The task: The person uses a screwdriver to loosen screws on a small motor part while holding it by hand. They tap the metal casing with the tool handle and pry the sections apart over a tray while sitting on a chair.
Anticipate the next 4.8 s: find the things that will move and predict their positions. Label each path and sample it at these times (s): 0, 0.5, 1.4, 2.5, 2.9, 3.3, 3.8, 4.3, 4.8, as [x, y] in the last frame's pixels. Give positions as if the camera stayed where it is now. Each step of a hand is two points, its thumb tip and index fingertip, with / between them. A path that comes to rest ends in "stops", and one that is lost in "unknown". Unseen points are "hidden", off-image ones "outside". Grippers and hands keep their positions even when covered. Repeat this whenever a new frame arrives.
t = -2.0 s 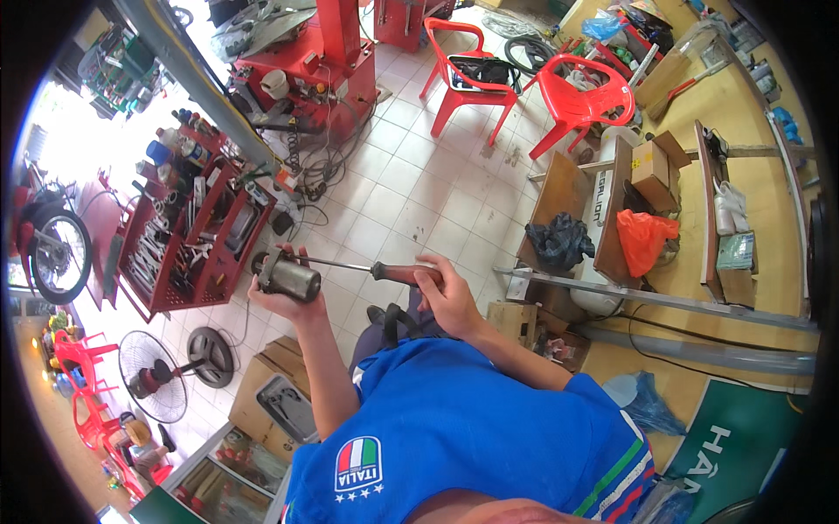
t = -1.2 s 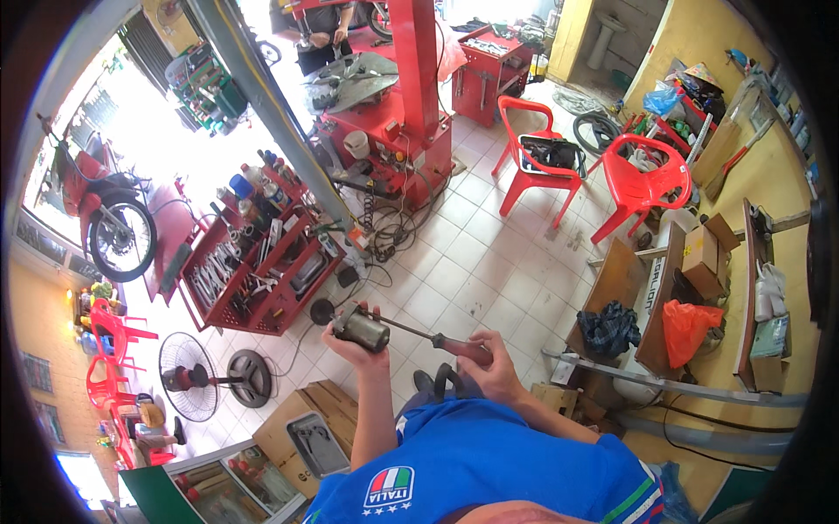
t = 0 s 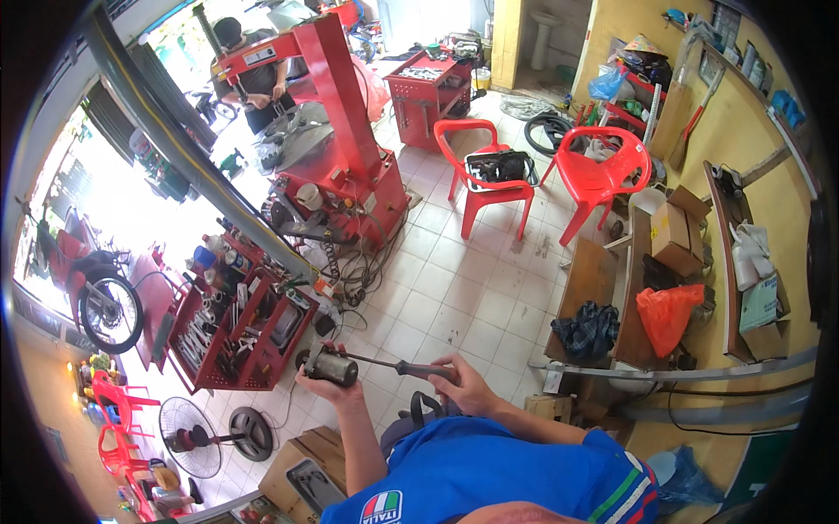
small metal starter motor: [332, 367] [302, 394] [300, 403] [338, 367] [339, 366] [336, 365] stops
long screwdriver with red and black handle: [401, 367] [368, 386] [367, 393] [413, 369] [416, 365] [411, 365] [415, 361] [413, 364] [407, 370]
left hand: [301, 366]/[314, 345] [274, 394]/[283, 373] [271, 404]/[279, 388] [304, 364]/[317, 346] [305, 363]/[318, 344] [303, 362]/[314, 346] stops
right hand: [434, 377]/[434, 367] [400, 390]/[403, 382] [398, 397]/[398, 390] [447, 375]/[437, 371] [451, 368]/[443, 362] [445, 373]/[442, 361] [442, 371]/[441, 367] [443, 369]/[441, 369] [433, 373]/[433, 370]

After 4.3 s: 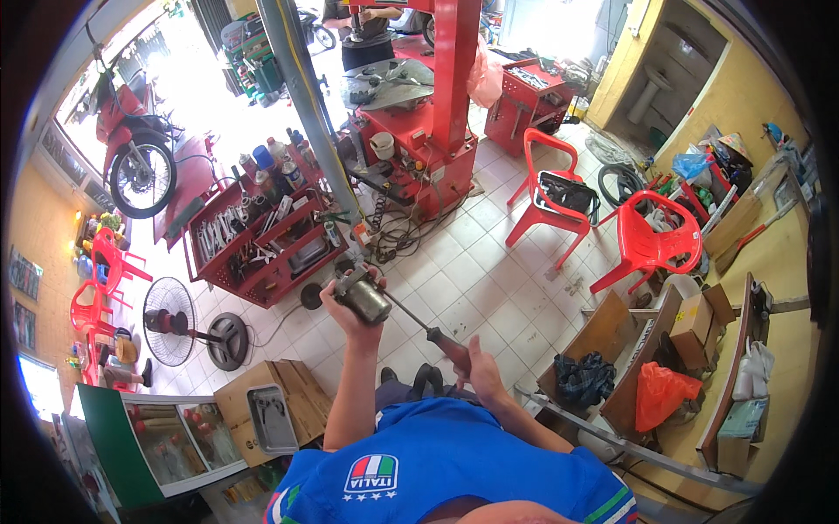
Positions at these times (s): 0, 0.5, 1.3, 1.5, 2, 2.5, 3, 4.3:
right hand: [459, 350]/[455, 350] [450, 350]/[449, 348] [445, 360]/[448, 355] [447, 365]/[455, 350] [448, 363]/[457, 349] [448, 355]/[444, 356] [449, 369]/[451, 355] [454, 357]/[457, 345]

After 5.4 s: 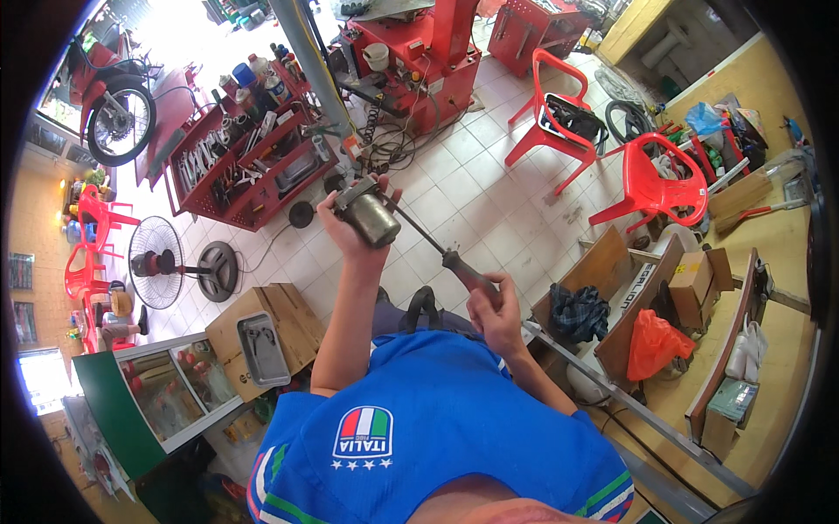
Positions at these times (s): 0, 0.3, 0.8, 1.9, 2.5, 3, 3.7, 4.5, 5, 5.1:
small metal starter motor: [368, 215] [363, 214] [368, 215] [381, 216] [372, 216] [396, 225] [430, 215] [373, 226] [383, 224] [385, 225]
long screwdriver with red and black handle: [450, 258] [446, 255] [442, 268] [445, 277] [437, 280] [465, 249] [464, 238] [454, 286] stops
left hand: [332, 193]/[359, 179] [328, 197]/[355, 181] [333, 195]/[358, 182] [347, 191]/[375, 179] [338, 191]/[366, 180] [365, 197]/[391, 187] [403, 198]/[398, 175] [344, 200]/[376, 189] [356, 196]/[387, 187] [358, 197]/[388, 187]
right hand: [482, 285]/[473, 276] [490, 277]/[470, 277] [465, 290]/[462, 288] [449, 298]/[450, 282] [445, 301]/[436, 303] [444, 241]/[429, 236] [426, 241]/[440, 222] [448, 300]/[450, 276] [448, 293]/[449, 272] [449, 292]/[451, 276]

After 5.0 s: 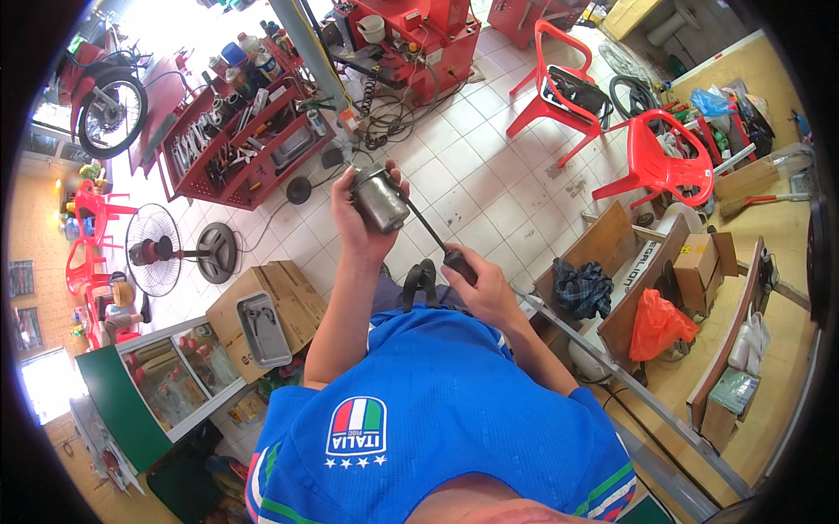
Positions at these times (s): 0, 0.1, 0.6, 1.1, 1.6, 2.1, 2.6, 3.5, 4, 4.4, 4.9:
small metal starter motor: [379, 199] [381, 200] [380, 194] [379, 199] [369, 202] [359, 200] [352, 204] [338, 213] [330, 214] [317, 213] [292, 209]
long screwdriver with red and black handle: [452, 257] [450, 258] [449, 250] [455, 237] [447, 234] [439, 230] [436, 228] [428, 232] [424, 228] [407, 229] [375, 227]
left hand: [349, 171]/[382, 160] [351, 171]/[384, 161] [353, 168]/[379, 159] [354, 173]/[373, 164] [340, 182]/[353, 173] [331, 181]/[346, 173] [323, 185]/[342, 171] [304, 197]/[321, 183] [295, 199]/[316, 179] [284, 198]/[304, 181] [263, 193]/[287, 178]
right hand: [448, 270]/[449, 248] [449, 270]/[451, 252] [462, 276]/[467, 253] [491, 257]/[486, 245] [487, 250]/[476, 240] [481, 243]/[466, 235] [477, 244]/[473, 229] [483, 242]/[477, 215] [471, 241]/[471, 218] [431, 263]/[455, 224] [405, 258]/[422, 224]

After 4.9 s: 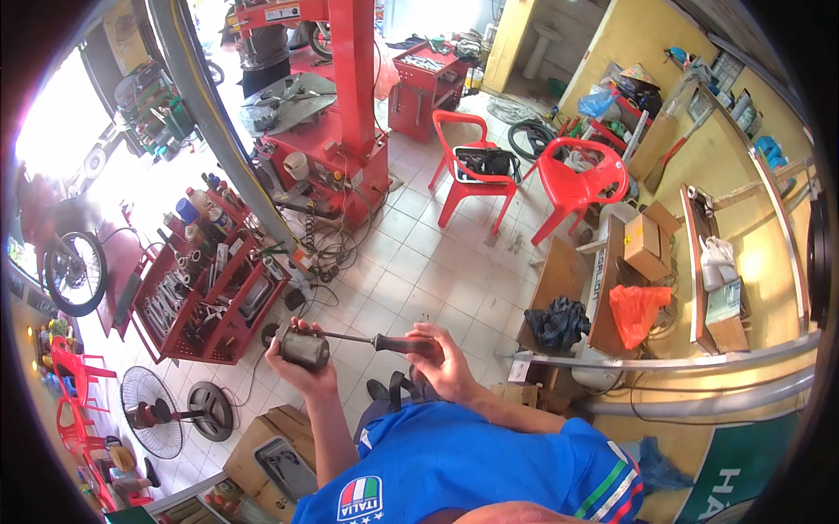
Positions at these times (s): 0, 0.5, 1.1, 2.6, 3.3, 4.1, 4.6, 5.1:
small metal starter motor: [303, 348] [293, 348] [300, 334] [324, 328] stops
long screwdriver with red and black handle: [379, 342] [364, 355] [371, 350] [391, 349] [380, 351] [379, 357] [386, 353] [386, 353]
left hand: [272, 340]/[289, 323] [264, 337]/[281, 320] [273, 320]/[290, 304] [298, 312]/[316, 302] [291, 312]/[309, 301] [293, 319]/[310, 311] [297, 317]/[314, 307] [295, 314]/[314, 305]
right hand: [413, 357]/[415, 327] [396, 365]/[400, 341] [403, 360]/[410, 336] [420, 361]/[435, 335] [403, 376]/[423, 346] [410, 371]/[421, 346] [412, 368]/[422, 345] [419, 365]/[424, 349]

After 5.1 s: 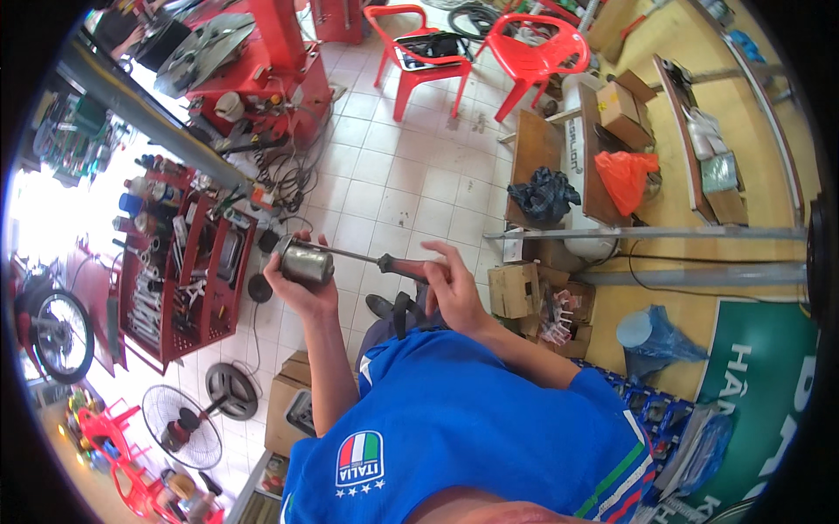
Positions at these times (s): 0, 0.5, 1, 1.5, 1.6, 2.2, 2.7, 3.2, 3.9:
small metal starter motor: [305, 262] [300, 261] [295, 262] [294, 261] [299, 263] [314, 246] [380, 175] [453, 115] [473, 42]
long screwdriver with red and black handle: [385, 263] [377, 261] [372, 262] [373, 256] [374, 260] [391, 251] [453, 200] [501, 150] [517, 73]
left hand: [273, 255]/[289, 237] [268, 253]/[284, 235] [264, 253]/[278, 235] [265, 253]/[279, 234] [268, 254]/[283, 236] [286, 233]/[302, 217] [359, 153]/[371, 148] [437, 94]/[448, 94] [460, 29]/[472, 33]
right hand: [427, 267]/[426, 247] [411, 280]/[414, 250] [408, 267]/[409, 242] [404, 282]/[412, 246] [406, 284]/[414, 247] [419, 275]/[428, 241] [481, 210]/[475, 200] [527, 170]/[524, 164] [542, 77]/[536, 81]

